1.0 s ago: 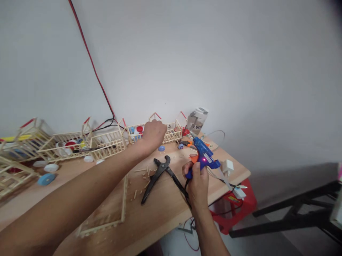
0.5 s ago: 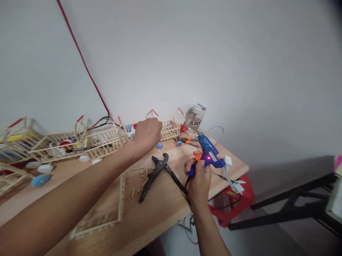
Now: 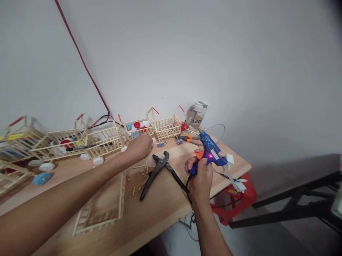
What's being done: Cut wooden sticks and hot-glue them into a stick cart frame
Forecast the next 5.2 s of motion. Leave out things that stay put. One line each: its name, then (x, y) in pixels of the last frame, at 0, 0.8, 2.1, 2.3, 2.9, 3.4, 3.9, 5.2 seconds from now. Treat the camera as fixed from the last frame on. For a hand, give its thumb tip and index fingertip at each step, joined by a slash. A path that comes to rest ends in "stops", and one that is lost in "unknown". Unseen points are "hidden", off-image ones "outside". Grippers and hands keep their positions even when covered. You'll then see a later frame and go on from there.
blue hot glue gun: (210, 149) (208, 148) (145, 156) (139, 152) (129, 151) (126, 160) (125, 161) (134, 154)
thin wooden stick: hidden hidden hidden hidden (85, 157) (85, 161) (82, 164) hidden
left hand: (151, 144)/(149, 148) (144, 149)/(144, 151) (47, 200)/(52, 197) unknown
right hand: (205, 157)/(197, 159) (203, 157)/(195, 157) (136, 167)/(141, 164) (128, 163)/(133, 159) (125, 160)/(127, 168) (121, 170)/(123, 179) (119, 171)/(123, 182) (129, 163)/(130, 171)

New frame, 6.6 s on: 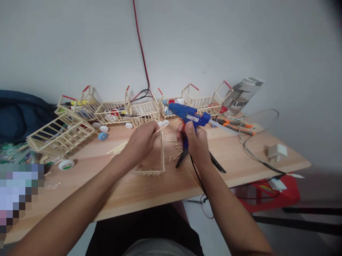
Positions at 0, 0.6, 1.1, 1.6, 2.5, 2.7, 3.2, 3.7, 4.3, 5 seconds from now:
blue hot glue gun: (189, 116) (209, 110) (215, 108) (214, 109) (177, 132) (175, 137) (173, 138) stops
thin wooden stick: (162, 127) (159, 115) (171, 112) (175, 108) (137, 124) (135, 127) stops
left hand: (157, 132)/(155, 137) (166, 123)/(158, 124) (173, 121)/(171, 119) (170, 116)/(174, 118) (136, 128)/(136, 135) (135, 129)/(136, 138) (136, 130)/(136, 142) (135, 129)/(135, 143) (136, 130)/(135, 139) (136, 130)/(136, 140)
right hand: (188, 121)/(180, 134) (208, 114)/(194, 124) (215, 113)/(199, 123) (212, 114)/(197, 124) (174, 140)/(171, 154) (169, 146)/(170, 161) (166, 148)/(168, 158) (165, 148)/(169, 160) (164, 148)/(170, 161) (165, 148)/(170, 163)

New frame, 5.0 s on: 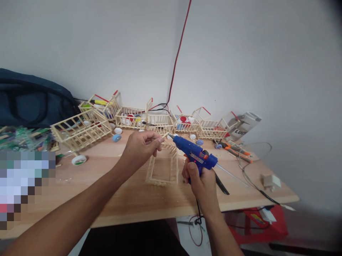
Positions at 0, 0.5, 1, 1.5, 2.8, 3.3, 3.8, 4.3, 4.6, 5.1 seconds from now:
blue hot glue gun: (194, 154) (196, 154) (197, 155) (197, 154) (201, 156) (193, 164) (188, 165) stops
thin wooden stick: (162, 138) (164, 138) (164, 138) (165, 140) (162, 139) (157, 137) stops
left hand: (163, 140)/(161, 148) (166, 141)/(164, 148) (167, 139)/(166, 144) (168, 141)/(166, 149) (165, 140)/(166, 142) (161, 135)/(159, 137) stops
right hand: (189, 161)/(188, 175) (190, 161)/(189, 174) (192, 162)/(189, 175) (192, 162)/(188, 174) (195, 163)/(190, 175) (190, 174)/(186, 189) (185, 176)/(184, 193) (184, 174)/(185, 192) stops

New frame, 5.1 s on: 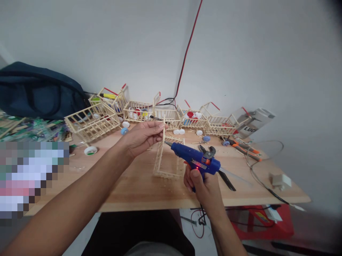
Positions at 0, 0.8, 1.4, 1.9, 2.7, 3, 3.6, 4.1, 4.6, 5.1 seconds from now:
blue hot glue gun: (196, 159) (195, 159) (196, 159) (197, 159) (196, 160) (197, 160) (216, 153) (218, 151) (232, 148) (242, 157)
thin wooden stick: (164, 130) (164, 130) (164, 129) (164, 129) (164, 130) (163, 129) (168, 131) (171, 132) (175, 128) (184, 134)
left hand: (168, 127)/(166, 129) (168, 127)/(166, 131) (168, 127)/(166, 129) (169, 127)/(167, 130) (167, 127)/(167, 130) (166, 126)/(165, 128) (173, 132)/(169, 134) (175, 134)/(170, 136) (176, 130)/(174, 130) (183, 135)/(181, 138)
right hand: (192, 167)/(194, 184) (191, 167)/(190, 181) (191, 167)/(190, 181) (190, 168)/(189, 179) (190, 168)/(188, 180) (191, 169)/(188, 179) (211, 161)/(206, 179) (214, 158)/(208, 173) (230, 153)/(221, 165) (240, 165)/(241, 159)

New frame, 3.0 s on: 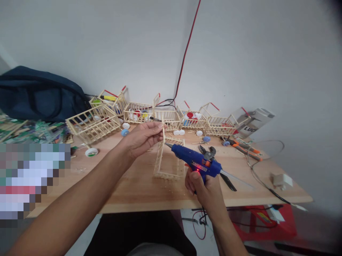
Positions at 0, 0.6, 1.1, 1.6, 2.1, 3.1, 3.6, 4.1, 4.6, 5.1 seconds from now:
blue hot glue gun: (197, 161) (218, 153) (221, 151) (236, 148) (245, 157) (236, 159) (225, 157) stops
thin wooden stick: (163, 130) (168, 132) (170, 133) (175, 129) (183, 135) (182, 136) stops
left hand: (166, 127)/(165, 129) (173, 133)/(169, 135) (175, 135)/(170, 137) (176, 131)/(174, 132) (183, 136)/(181, 139) stops
right hand: (191, 170)/(189, 179) (211, 162)/(206, 179) (214, 159)/(208, 174) (230, 153)/(221, 165) (240, 165)/(241, 159) (236, 167)/(234, 159) (228, 163)/(223, 156) (232, 160)/(224, 152) (228, 159)/(221, 152) (229, 163)/(223, 150)

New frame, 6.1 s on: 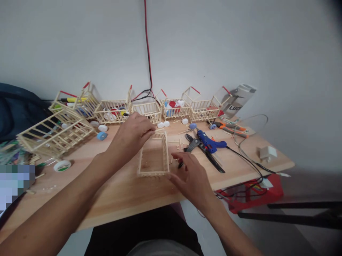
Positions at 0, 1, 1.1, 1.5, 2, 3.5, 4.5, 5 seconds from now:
thin wooden stick: (157, 131) (158, 133) (159, 133) (158, 133) (157, 133) (145, 136) (145, 136) (149, 135)
left hand: (155, 131)/(155, 134) (156, 131)/(156, 135) (157, 132)/(156, 136) (156, 132)/(155, 136) (156, 132)/(154, 136) (141, 146)/(132, 158) stops
right hand: (168, 172)/(172, 157) (169, 175)/(160, 165) (169, 174)/(160, 165) (169, 173)/(162, 165) (170, 174)/(162, 165) (150, 135)/(151, 136) (151, 133)/(152, 133) (174, 136)/(166, 129)

